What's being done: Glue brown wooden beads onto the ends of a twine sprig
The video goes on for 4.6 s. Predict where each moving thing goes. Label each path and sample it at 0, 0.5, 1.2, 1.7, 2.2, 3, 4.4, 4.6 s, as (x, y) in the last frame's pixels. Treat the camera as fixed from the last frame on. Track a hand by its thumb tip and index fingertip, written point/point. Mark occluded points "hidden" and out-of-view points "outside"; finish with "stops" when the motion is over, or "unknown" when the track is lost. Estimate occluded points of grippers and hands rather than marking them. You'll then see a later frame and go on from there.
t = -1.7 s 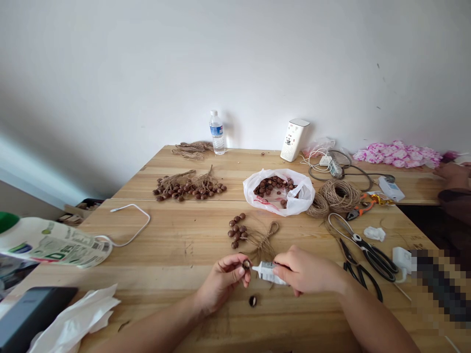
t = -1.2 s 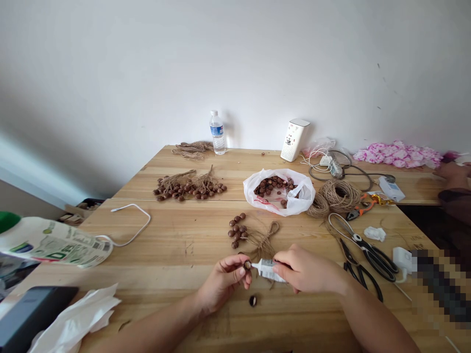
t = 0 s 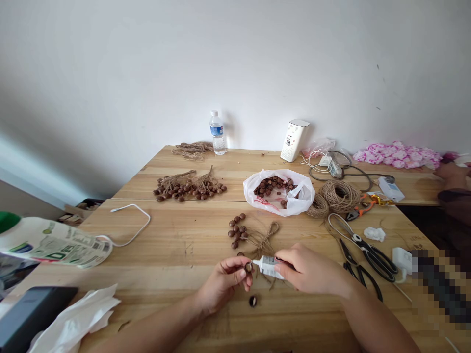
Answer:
B-7000 glue tube: (275, 267) (278, 263) (322, 229) (317, 239) stops
brown bead half shell: (249, 267) (248, 266) (249, 266) (248, 263) (245, 262) (253, 284) (249, 265) (249, 265)
brown bead half shell: (253, 301) (253, 301) (253, 301) (253, 301) (253, 301) (261, 309) stops
left hand: (246, 273)/(250, 263) (246, 272)/(250, 263) (247, 271)/(251, 264) (245, 267)/(248, 262) (244, 263)/(247, 259) (255, 280)/(253, 285) (250, 267)/(250, 262) (250, 265)/(251, 264)
right hand: (278, 264)/(286, 277) (280, 262)/(289, 275) (315, 227)/(310, 226) (290, 249)/(289, 241) (260, 263)/(259, 262) (265, 268)/(262, 272) (261, 252)/(256, 255) (259, 256)/(253, 259)

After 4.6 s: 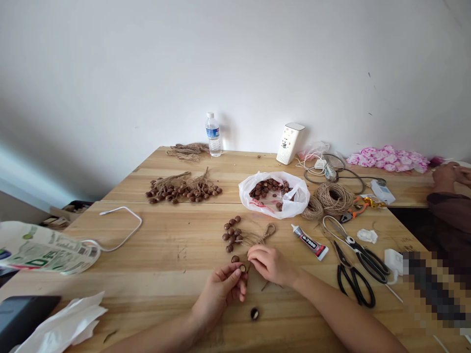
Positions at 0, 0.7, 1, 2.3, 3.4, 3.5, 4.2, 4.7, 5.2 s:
right hand: (253, 259)/(248, 262) (252, 265)/(247, 270) (251, 266)/(247, 271) (253, 267)/(247, 272) stops

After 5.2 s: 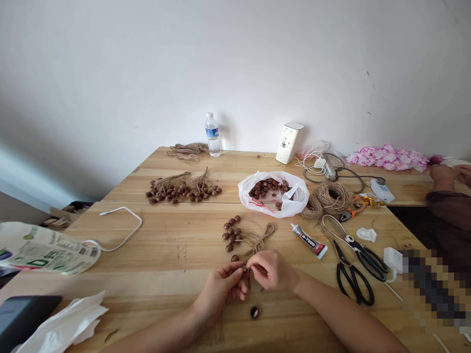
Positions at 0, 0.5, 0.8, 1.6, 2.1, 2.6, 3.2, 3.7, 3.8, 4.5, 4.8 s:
brown bead half shell: (255, 312) (255, 312) (255, 312) (255, 312) (255, 313) (258, 295) (254, 267) (254, 275) (254, 274) (250, 267) (247, 270)
right hand: (255, 267)/(248, 269) (257, 264)/(250, 265) (260, 263)/(256, 265) (257, 292)/(260, 288) (253, 336)/(254, 304) (261, 297)/(252, 292) (259, 266)/(246, 263) (258, 277)/(247, 274) (259, 278)/(248, 274) (253, 269)/(244, 268) (251, 273)/(241, 270)

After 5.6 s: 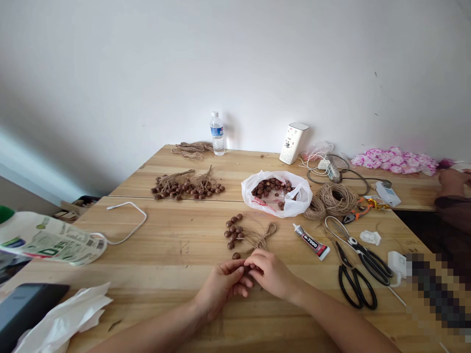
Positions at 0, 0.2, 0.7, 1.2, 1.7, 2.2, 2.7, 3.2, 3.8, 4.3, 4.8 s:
left hand: (249, 267)/(253, 265) (248, 266)/(253, 264) (251, 267)/(254, 264) (251, 267)/(254, 266) (250, 265)/(255, 265) (252, 267)/(256, 268) (251, 267)/(254, 269) (251, 266)/(250, 267) (241, 258)/(249, 262) stops
right hand: (252, 270)/(244, 269) (252, 269)/(244, 269) (254, 270)/(249, 267) (252, 270)/(247, 267) (252, 272)/(246, 269) (251, 272)/(246, 272) (250, 272)/(245, 272) (259, 269)/(254, 259) (269, 247)/(266, 249) stops

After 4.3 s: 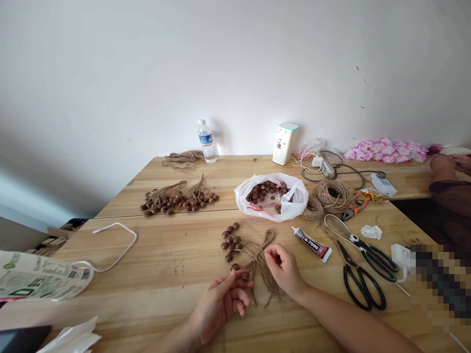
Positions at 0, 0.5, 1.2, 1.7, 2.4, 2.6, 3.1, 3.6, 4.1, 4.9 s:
left hand: (240, 271)/(248, 274) (241, 274)/(246, 274) (232, 296)/(236, 307) (242, 303)/(255, 300) (241, 288)/(249, 289) (241, 287)/(247, 286) (234, 281)/(241, 274) (247, 302)/(260, 284) (243, 294)/(253, 285) (248, 300)/(258, 280)
right hand: (268, 254)/(266, 257) (267, 254)/(265, 258) (270, 251)/(270, 253) (281, 244)/(280, 258) (259, 291)/(266, 300) (266, 266)/(263, 278) (266, 257)/(259, 257) (261, 273)/(250, 275) (263, 270)/(252, 268) (258, 278)/(245, 269)

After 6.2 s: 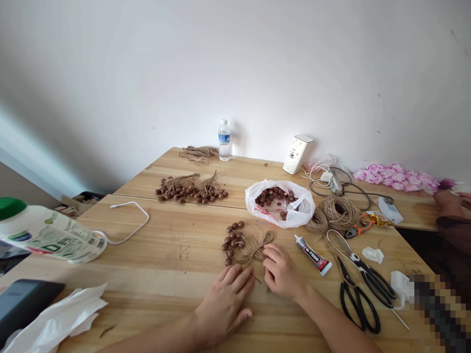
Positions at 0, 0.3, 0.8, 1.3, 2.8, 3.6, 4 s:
left hand: (253, 315)/(258, 279) (251, 314)/(258, 280) (250, 311)/(260, 289) (250, 312)/(262, 301) (240, 284)/(243, 275) (244, 298)/(243, 298) (249, 301)/(245, 303)
right hand: (268, 269)/(264, 271) (271, 270)/(274, 272) (274, 271)/(271, 271) (260, 288)/(254, 291) (258, 284)/(253, 289) (251, 300)/(242, 302) (251, 298)/(248, 308)

